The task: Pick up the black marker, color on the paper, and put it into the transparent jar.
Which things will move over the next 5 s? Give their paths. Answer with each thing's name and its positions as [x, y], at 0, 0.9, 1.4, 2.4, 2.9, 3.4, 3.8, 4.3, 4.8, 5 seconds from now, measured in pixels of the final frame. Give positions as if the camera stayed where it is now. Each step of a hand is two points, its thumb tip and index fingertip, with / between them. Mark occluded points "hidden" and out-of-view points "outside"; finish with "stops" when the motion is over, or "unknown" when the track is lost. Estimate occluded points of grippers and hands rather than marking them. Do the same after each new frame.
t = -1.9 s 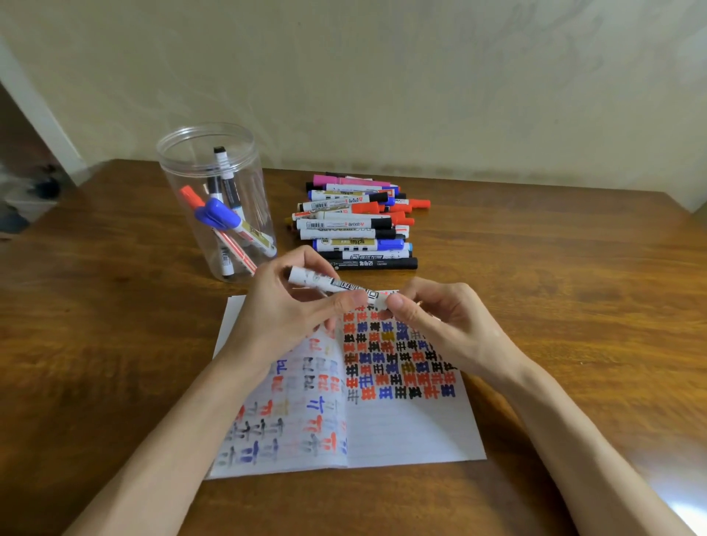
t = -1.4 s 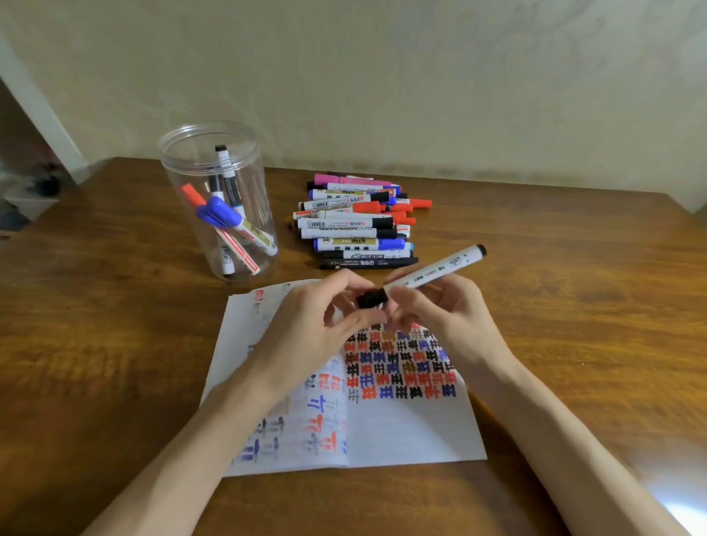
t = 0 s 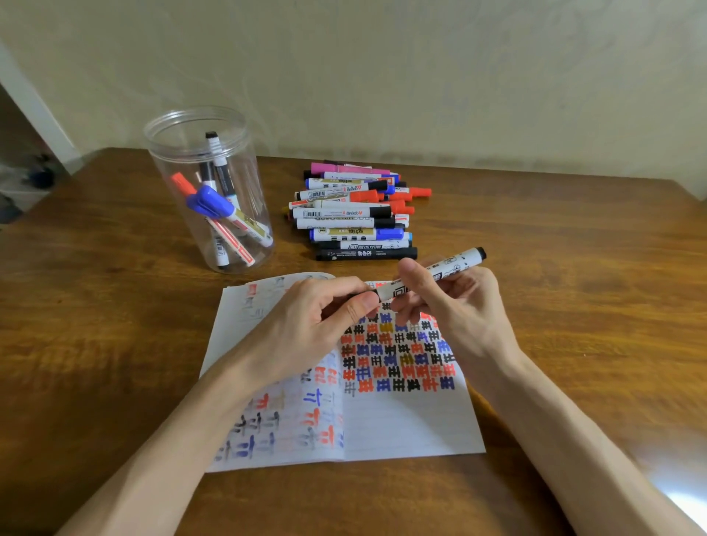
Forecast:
white-barreled black marker: [425, 275] [448, 271] [514, 306] [522, 345] [520, 348] [520, 349] [524, 346] stops
black cap of white marker: [369, 296] [334, 287] [354, 303] [350, 315] stops
left hand: [375, 294]/[374, 320] [345, 292]/[354, 290] [365, 312]/[377, 291] [362, 326]/[370, 302] [359, 326]/[367, 300] stops
right hand: [407, 260]/[400, 294] [428, 258]/[420, 277] [463, 312]/[470, 321] [475, 353]/[487, 373] [471, 355]/[481, 373] [472, 355]/[484, 376] [476, 350]/[486, 370] stops

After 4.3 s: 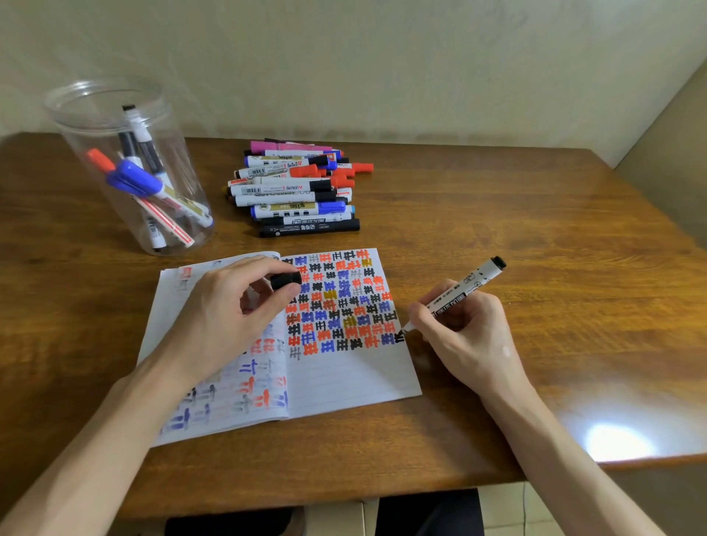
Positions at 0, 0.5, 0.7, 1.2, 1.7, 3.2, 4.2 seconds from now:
white-barreled black marker: [454, 295] [456, 293] [453, 294] [463, 286] [384, 203] [343, 263] [323, 268]
black cap of white marker: [286, 281] [286, 280] [285, 280] [285, 278] [275, 258] [284, 265] [273, 268]
left hand: [296, 291]/[304, 268] [297, 291]/[304, 267] [296, 292]/[304, 267] [296, 288]/[302, 271] [279, 274]/[276, 251] [284, 276]/[288, 254] [271, 270]/[279, 252]
right hand: [413, 305]/[421, 322] [415, 306]/[423, 322] [414, 303]/[423, 321] [424, 295]/[427, 312] [350, 207]/[349, 214] [349, 267]/[332, 256] [330, 271]/[322, 251]

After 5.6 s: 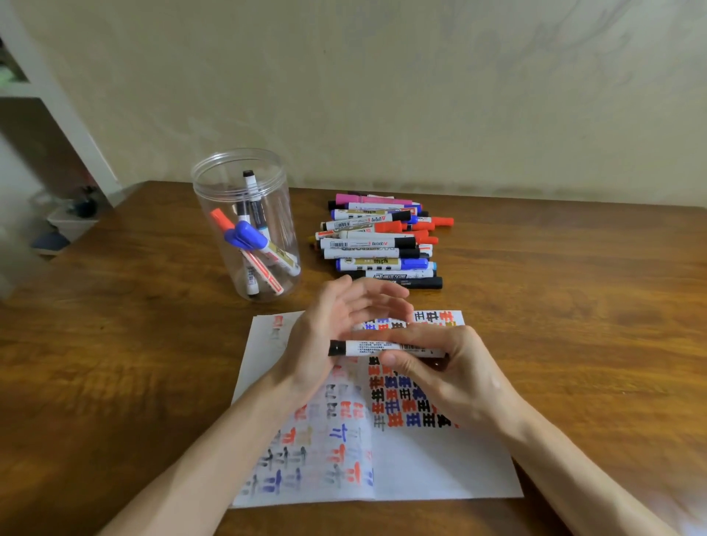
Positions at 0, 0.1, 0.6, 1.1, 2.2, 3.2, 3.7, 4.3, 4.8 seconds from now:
white-barreled black marker: [384, 349] [385, 340] [358, 282] [205, 102] hidden hidden hidden hidden hidden
all-black marker: [398, 283] [398, 283] [398, 283] [398, 283] [398, 283] [398, 294] [431, 290] [510, 300] [446, 398]
black cap of white marker: [337, 348] [339, 339] [318, 252] [142, 44] hidden hidden hidden hidden hidden
cap of all-black marker: [356, 284] [356, 284] [356, 284] [356, 284] [356, 284] [366, 294] [375, 308] [358, 307] [355, 373]
left hand: [353, 278]/[401, 297] [353, 271]/[393, 283] [336, 268]/[333, 249] [168, 56]/[127, 18] [248, 205]/[226, 193] [356, 294]/[350, 278] [388, 325]/[394, 303] [360, 314]/[358, 340] [361, 391]/[376, 367]
right hand: [389, 355]/[374, 339] [393, 347]/[381, 331] [404, 319]/[404, 269] [367, 268]/[358, 238] [393, 274]/[390, 249] [407, 289]/[407, 274] [403, 291]/[397, 292] [475, 294]/[463, 311] [401, 388]/[406, 397]

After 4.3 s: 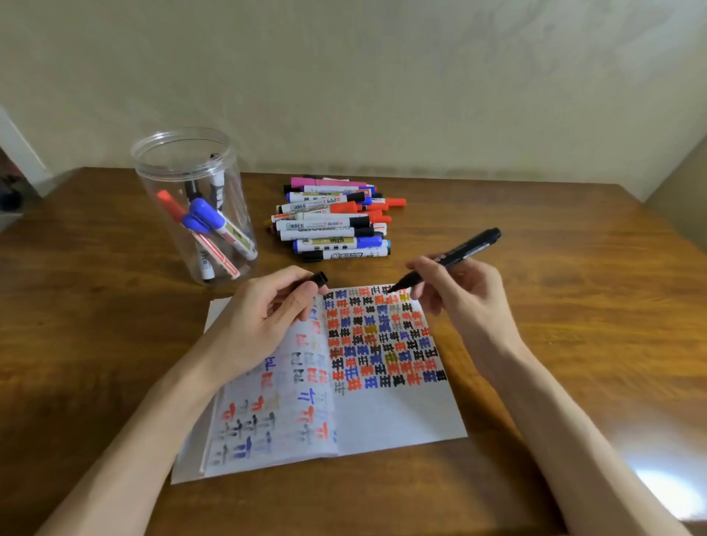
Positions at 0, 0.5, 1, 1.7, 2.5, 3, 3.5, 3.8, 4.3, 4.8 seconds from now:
all-black marker: [445, 260] [343, 387] [334, 394] [333, 392] [337, 389] [343, 384] [342, 385] [342, 385] [342, 384] [353, 382]
cap of all-black marker: [314, 282] [313, 344] stops
left hand: [316, 287]/[316, 312] [319, 358]/[333, 336] [320, 359]/[329, 336] [319, 357]/[328, 334] [317, 359]/[328, 334] [318, 356]/[327, 332] stops
right hand: [421, 262]/[412, 279] [356, 352]/[361, 359] [349, 366]/[354, 382] [350, 364]/[355, 380] [343, 368]/[351, 384] [349, 364]/[354, 379] [351, 363]/[355, 378] [349, 367]/[354, 382] [344, 371]/[349, 387] [365, 353]/[365, 368]

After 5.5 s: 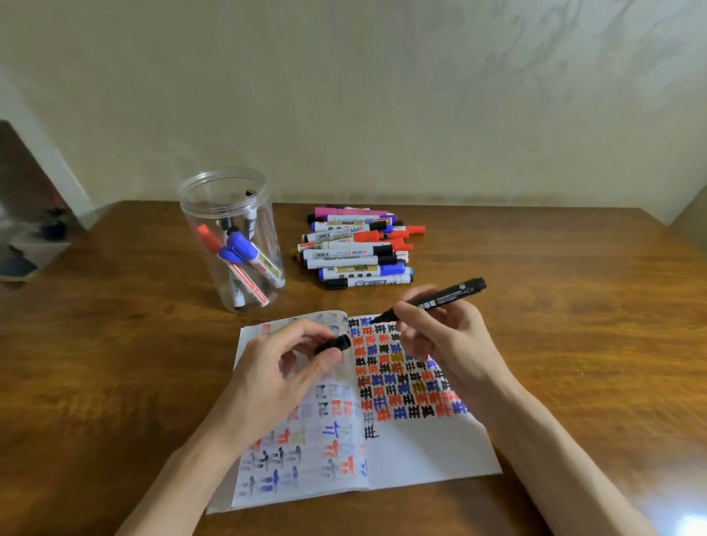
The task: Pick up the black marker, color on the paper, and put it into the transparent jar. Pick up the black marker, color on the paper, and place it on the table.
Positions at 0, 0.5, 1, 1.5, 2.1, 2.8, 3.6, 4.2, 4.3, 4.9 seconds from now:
all-black marker: [430, 301] [407, 321] [383, 330] [372, 338] [376, 339] [321, 249] [186, 132] [234, 202] [236, 207] hidden
cap of all-black marker: [335, 345] [336, 347] [329, 345] [320, 337] [329, 339] [276, 232] [123, 83] [219, 178] [222, 183] hidden
left hand: [337, 356]/[340, 341] [340, 356]/[342, 342] [334, 353]/[336, 338] [326, 343]/[330, 319] [337, 347]/[342, 332] [290, 242]/[291, 225] [140, 101]/[117, 60] [216, 181]/[217, 155] [214, 180]/[220, 162] [188, 217]/[208, 195]
right hand: [399, 306]/[396, 310] [381, 330]/[373, 326] [391, 327]/[380, 325] [380, 349]/[374, 334] [383, 346]/[375, 337] [330, 265]/[332, 257] [323, 242]/[319, 210] [343, 248]/[336, 224] [343, 247]/[336, 224] [369, 262]/[363, 243]

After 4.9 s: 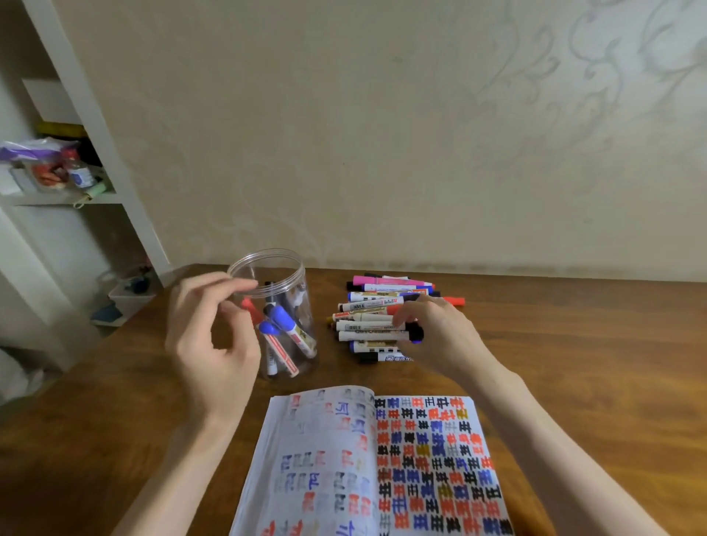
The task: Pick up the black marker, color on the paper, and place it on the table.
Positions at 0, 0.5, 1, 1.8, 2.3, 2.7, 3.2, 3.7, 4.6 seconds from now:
gray marker with bold black label: [398, 357] [402, 382] [396, 386] [440, 452] [498, 439] [482, 445] [429, 403] [402, 469] [396, 479]
black cap of gray marker: [368, 357] [374, 385] [369, 378] [393, 438] [333, 409] [373, 454] [336, 433] [332, 415] [336, 419]
left hand: [228, 302]/[246, 283] [298, 365]/[319, 359] [343, 386]/[356, 366] [396, 458]/[403, 436] [328, 416]/[348, 419] [382, 474]/[390, 459] [344, 451]/[352, 432] [339, 430]/[343, 406] [342, 435]/[345, 409]
right hand: [399, 338]/[394, 318] [416, 355]/[415, 339] [413, 382]/[415, 371] [409, 432]/[408, 440] [462, 414]/[460, 419] [446, 419]/[446, 435] [402, 390]/[400, 408] [357, 469]/[375, 477] [365, 467]/[386, 487]

